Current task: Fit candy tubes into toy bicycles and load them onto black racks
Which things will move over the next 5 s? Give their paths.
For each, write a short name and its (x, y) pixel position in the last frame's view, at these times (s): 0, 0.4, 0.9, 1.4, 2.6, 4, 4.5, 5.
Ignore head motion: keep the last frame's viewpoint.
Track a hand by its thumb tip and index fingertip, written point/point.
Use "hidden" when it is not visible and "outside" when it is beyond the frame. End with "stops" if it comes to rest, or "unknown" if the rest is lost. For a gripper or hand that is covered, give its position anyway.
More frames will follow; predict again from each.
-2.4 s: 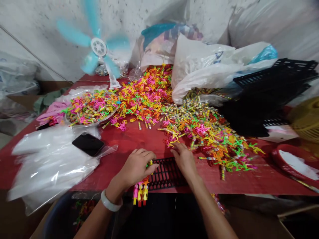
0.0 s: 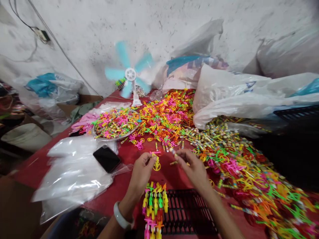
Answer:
pink toy bicycle with yellow wheels: (157, 161) (160, 169) (161, 175) (188, 185) outside (158, 237) stops
candy tube: (173, 153) (167, 167) (168, 173) hidden hidden hidden hidden hidden
orange toy bicycle with yellow and red wheels: (210, 189) (210, 189) (210, 189) (210, 189) (210, 189) (186, 198) (170, 196) (165, 197)
left hand: (157, 157)/(156, 163) (158, 162)/(158, 168) (161, 169)/(155, 178) (171, 186)/(171, 177) (180, 226)/(177, 217) (180, 189)/(182, 193) (172, 196)/(172, 189) (176, 191)/(169, 190)
right hand: (177, 154)/(175, 153) (172, 173)/(168, 169) (173, 179)/(169, 178) (186, 192)/(184, 187) (170, 230)/(161, 226) (177, 206)/(177, 206) (171, 199)/(165, 196) (209, 198)/(205, 188)

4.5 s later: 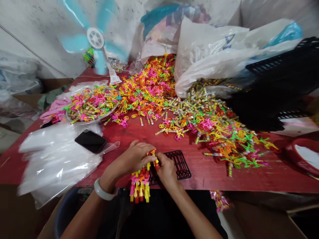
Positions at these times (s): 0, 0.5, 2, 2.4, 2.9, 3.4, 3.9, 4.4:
black slotted rack: (163, 167) (160, 168) (161, 171) (162, 171) (158, 173) (163, 171) stops
magenta toy bicycle with yellow wheels: hidden hidden (180, 148) (190, 151) (182, 158) (156, 185) (152, 191) (150, 196)
left hand: (155, 158)/(156, 154) (158, 154)/(154, 155) (155, 154)/(152, 156) (155, 154)/(152, 156) (157, 163)/(156, 151) (153, 167)/(158, 159) (160, 187)/(159, 177) (155, 174)/(162, 170)
right hand: (156, 161)/(150, 161) (186, 153)/(183, 146) (193, 155)/(184, 145) (201, 155)/(198, 155) (179, 169)/(179, 166) (158, 190)/(151, 181) (156, 191)/(148, 184) (155, 194)/(147, 185)

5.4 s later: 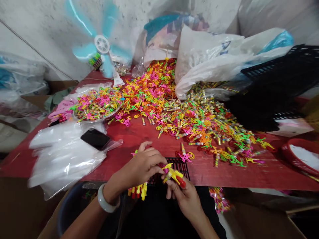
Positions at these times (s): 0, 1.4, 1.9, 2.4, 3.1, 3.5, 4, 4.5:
black slotted rack: (163, 172) (163, 170) (160, 166) (160, 166) (160, 165) (156, 168) stops
yellow toy bicycle with red wheel: (174, 175) (149, 183) (146, 184) (146, 184) hidden hidden hidden hidden
pink toy bicycle with yellow and red wheels: (186, 156) (186, 156) (182, 151) (183, 148) (154, 160) stops
green toy bicycle with yellow and red wheels: hidden hidden hidden hidden hidden (166, 129) (165, 133) (174, 149)
left hand: (163, 168)/(166, 168) (157, 173)/(160, 161) (153, 170)/(155, 161) (154, 155)/(156, 150) (156, 156)/(158, 146) stops
right hand: (168, 180)/(162, 175) (155, 183)/(148, 180) (186, 145)/(180, 144) (178, 152)/(176, 149) (159, 161)/(151, 156) (160, 137)/(163, 134) (163, 139)/(164, 143) (165, 155)/(168, 156)

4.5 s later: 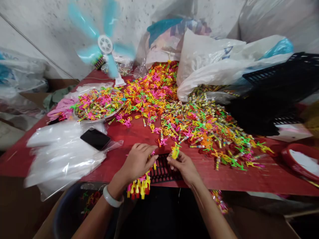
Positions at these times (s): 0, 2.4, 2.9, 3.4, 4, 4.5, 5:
black slotted rack: (159, 169) hidden hidden (172, 177) (168, 162) (168, 158) (164, 162)
green toy bicycle with yellow and red wheels: (175, 151) hidden hidden (183, 186) (165, 175) (156, 176) hidden

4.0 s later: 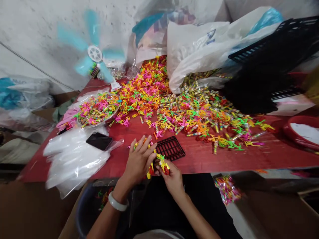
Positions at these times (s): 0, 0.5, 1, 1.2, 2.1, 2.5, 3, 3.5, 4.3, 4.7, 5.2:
black slotted rack: (162, 151) (162, 148) (159, 152) (156, 152) (154, 157) (154, 157) (158, 153) (156, 154) (154, 155) stops
green toy bicycle with yellow and red wheels: (162, 164) (155, 167) hidden hidden hidden hidden hidden hidden hidden hidden hidden
pink toy bicycle with red wheels: (159, 133) (159, 133) (159, 133) (151, 130) (164, 143) (161, 143) (157, 144) (152, 146) hidden hidden hidden
left hand: (153, 154)/(157, 144) (158, 159)/(160, 146) (154, 159)/(157, 156) (154, 161)/(156, 154) (155, 145)/(160, 145) (154, 140)/(159, 136) (154, 145)/(153, 135) (155, 145)/(156, 139) (155, 146)/(156, 135) (159, 145)/(167, 140) (159, 149)/(168, 144)
right hand: (157, 166)/(156, 161) (159, 167)/(151, 163) (159, 127)/(156, 128) (158, 125)/(156, 127) (161, 151)/(161, 149) (158, 150)/(161, 150) (156, 147)/(153, 148) (161, 132)/(163, 132) (163, 151)/(166, 150) (162, 156)/(169, 162) (163, 160)/(171, 166)

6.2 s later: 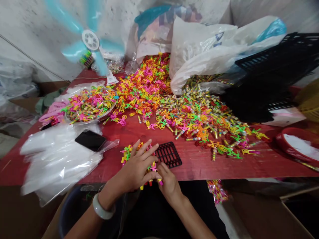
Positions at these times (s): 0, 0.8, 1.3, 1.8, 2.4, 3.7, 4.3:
orange toy bicycle: hidden hidden (214, 143) (201, 145) (164, 149) (160, 150) hidden
green toy bicycle: hidden hidden hidden hidden hidden (211, 149) (205, 156)
left hand: (161, 177)/(159, 161) (156, 165)/(156, 158) (160, 160)/(160, 156) (158, 160)/(161, 152) (162, 147)/(164, 135) (163, 149)/(164, 141) (164, 151)/(164, 141)
right hand: (157, 173)/(150, 170) (160, 164)/(157, 164) (214, 150)/(214, 150) (196, 164)/(200, 167) (163, 151)/(159, 149) (216, 152)/(214, 153) (205, 162)/(207, 163)

